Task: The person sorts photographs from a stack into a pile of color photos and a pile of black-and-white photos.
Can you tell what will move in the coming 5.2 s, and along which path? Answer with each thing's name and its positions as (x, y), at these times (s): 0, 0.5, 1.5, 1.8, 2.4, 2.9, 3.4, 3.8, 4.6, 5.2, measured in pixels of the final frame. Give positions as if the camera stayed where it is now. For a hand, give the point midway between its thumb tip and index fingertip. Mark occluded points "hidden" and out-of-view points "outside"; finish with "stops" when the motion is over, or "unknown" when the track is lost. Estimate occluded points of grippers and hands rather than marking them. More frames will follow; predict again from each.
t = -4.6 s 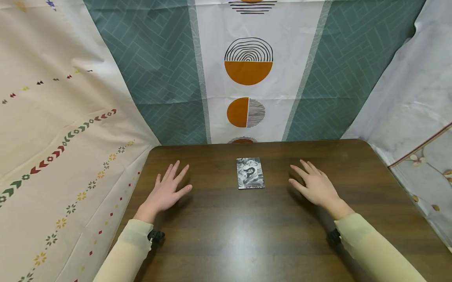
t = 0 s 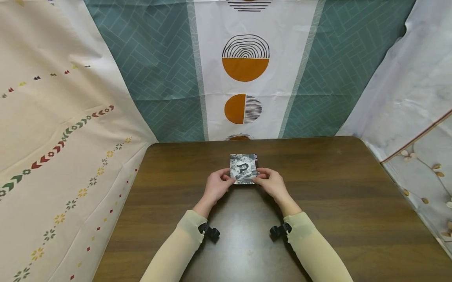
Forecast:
black-and-white portrait photo: (243, 168) (232, 174) (201, 172) (196, 168) (193, 169) stops
left hand: (231, 174) (219, 176) (188, 177) (184, 175) (182, 178) stops
right hand: (253, 175) (241, 178) (209, 176) (204, 173) (199, 176) stops

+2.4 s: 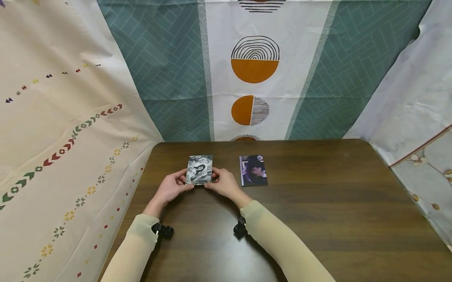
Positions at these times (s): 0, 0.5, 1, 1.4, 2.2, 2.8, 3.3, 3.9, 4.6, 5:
left hand: (188, 178) (188, 178) (187, 179) (187, 179) (188, 179) (188, 179) (188, 177) (191, 175) (211, 172) (222, 174)
right hand: (206, 177) (205, 178) (204, 180) (205, 180) (204, 180) (204, 179) (205, 177) (209, 174) (228, 169) (244, 169)

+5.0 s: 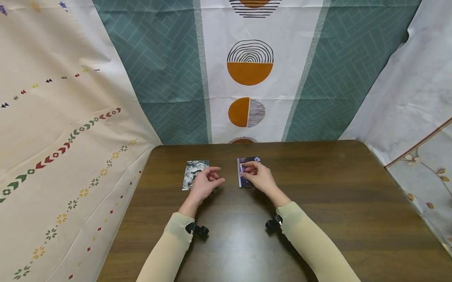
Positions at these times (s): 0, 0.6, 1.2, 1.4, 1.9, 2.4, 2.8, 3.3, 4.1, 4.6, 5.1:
left hand: (219, 175) (234, 176) (238, 176) stops
right hand: (241, 170) (261, 170) stops

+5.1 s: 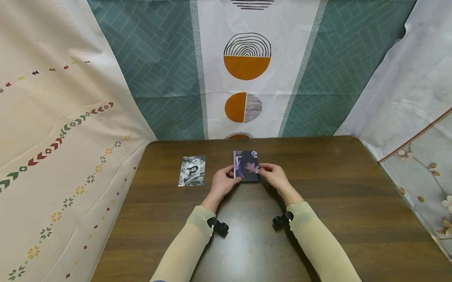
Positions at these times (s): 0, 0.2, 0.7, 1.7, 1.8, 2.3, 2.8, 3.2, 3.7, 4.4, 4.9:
dark purple portrait photo: (246, 166) (247, 165) (247, 164) (247, 163) (249, 163) (264, 162) (278, 164) (287, 166) (295, 167) stops
left hand: (236, 172) (235, 171) (236, 172) (237, 172) (238, 171) (254, 168) (264, 169) (274, 170) (283, 173) stops
right hand: (257, 168) (256, 168) (255, 169) (255, 171) (256, 170) (275, 164) (288, 166) (298, 168) (307, 169) stops

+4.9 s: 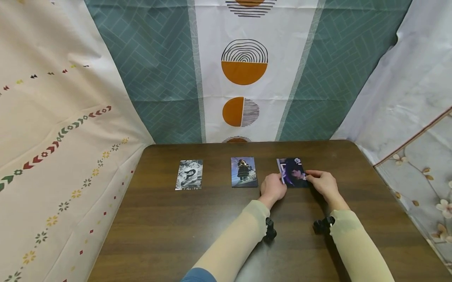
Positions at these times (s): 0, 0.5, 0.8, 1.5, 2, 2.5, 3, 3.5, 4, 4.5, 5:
left hand: (282, 179) (281, 178) (281, 178) (281, 178) (280, 179) (276, 176) (263, 170) (248, 168) (234, 170) (229, 174) (230, 175)
right hand: (305, 174) (305, 175) (305, 175) (305, 175) (305, 174) (304, 174) (300, 171) (291, 168) (278, 169) (260, 174) (256, 176)

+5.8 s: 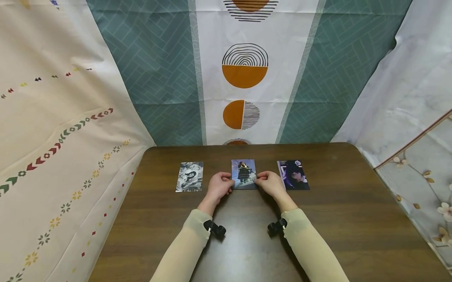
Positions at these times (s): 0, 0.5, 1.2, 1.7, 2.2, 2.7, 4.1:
blue-lavender photo of a standing figure: (244, 174) (244, 174) (244, 174) (244, 173) (244, 172) (245, 171) (256, 172)
left hand: (231, 179) (231, 181) (231, 180) (231, 180) (232, 179) (232, 177) (243, 181)
right hand: (255, 180) (255, 180) (254, 179) (254, 179) (254, 178) (255, 176) (268, 178)

